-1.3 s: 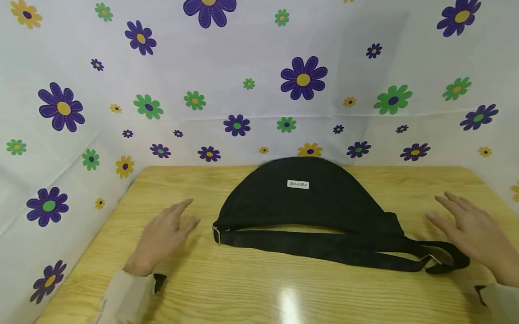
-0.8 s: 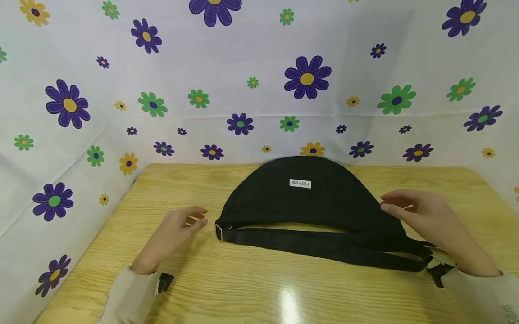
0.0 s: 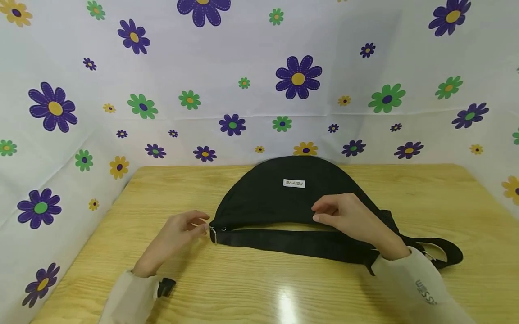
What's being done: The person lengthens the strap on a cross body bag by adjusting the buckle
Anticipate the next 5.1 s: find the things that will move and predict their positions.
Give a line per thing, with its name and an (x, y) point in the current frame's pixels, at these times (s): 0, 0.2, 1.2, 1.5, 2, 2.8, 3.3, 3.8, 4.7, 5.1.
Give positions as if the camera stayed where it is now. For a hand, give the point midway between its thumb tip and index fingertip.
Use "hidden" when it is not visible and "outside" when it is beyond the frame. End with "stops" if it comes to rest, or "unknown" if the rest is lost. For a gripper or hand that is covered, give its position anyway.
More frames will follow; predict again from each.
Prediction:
left hand: (214, 219) (213, 220) (215, 221) (216, 222) (217, 220) (222, 213) (228, 224) (231, 221) stops
right hand: (315, 213) (298, 219) (273, 231) (265, 232) (254, 233) (247, 235) (246, 232) (247, 231) stops

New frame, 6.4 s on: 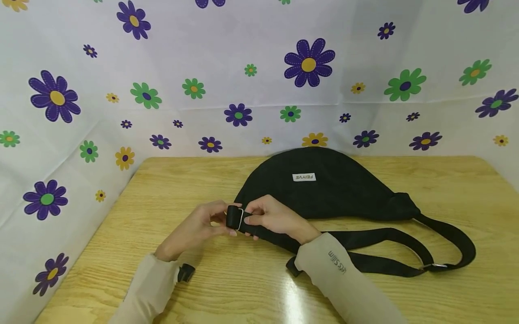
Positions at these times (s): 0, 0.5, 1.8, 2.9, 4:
right hand: (247, 222) (258, 222) (263, 220) (249, 211) (238, 214)

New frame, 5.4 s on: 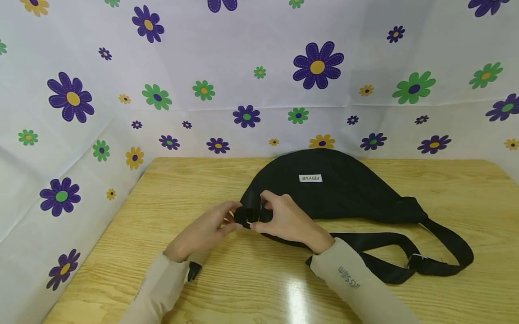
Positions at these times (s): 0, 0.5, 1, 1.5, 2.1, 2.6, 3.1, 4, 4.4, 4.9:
left hand: (245, 216) (235, 210) (230, 212) (248, 213) (285, 215) (288, 216) (288, 215) (293, 214) stops
right hand: (255, 215) (276, 214) (292, 217) (290, 216) (289, 216) (288, 217) (303, 219) (295, 212) (297, 212) (302, 217)

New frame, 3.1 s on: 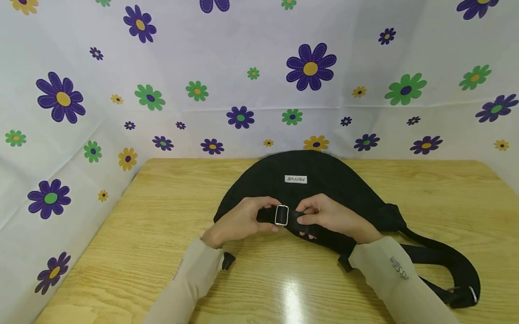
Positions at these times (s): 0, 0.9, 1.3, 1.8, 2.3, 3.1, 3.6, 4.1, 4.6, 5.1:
right hand: (297, 220) (289, 213) (291, 213) (296, 218) (296, 218) (295, 216) (302, 219) (292, 211) (290, 206) (286, 210)

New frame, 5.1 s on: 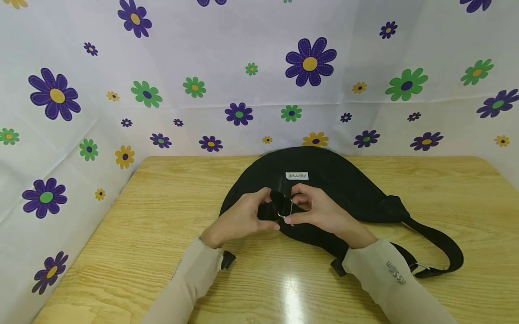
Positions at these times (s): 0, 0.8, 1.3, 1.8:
black crossbody bag with adjustable strap: (302, 195) (302, 195) (300, 196) (291, 198)
left hand: (280, 212) (280, 208) (271, 216) (253, 217)
right hand: (285, 208) (283, 204) (296, 215) (317, 224)

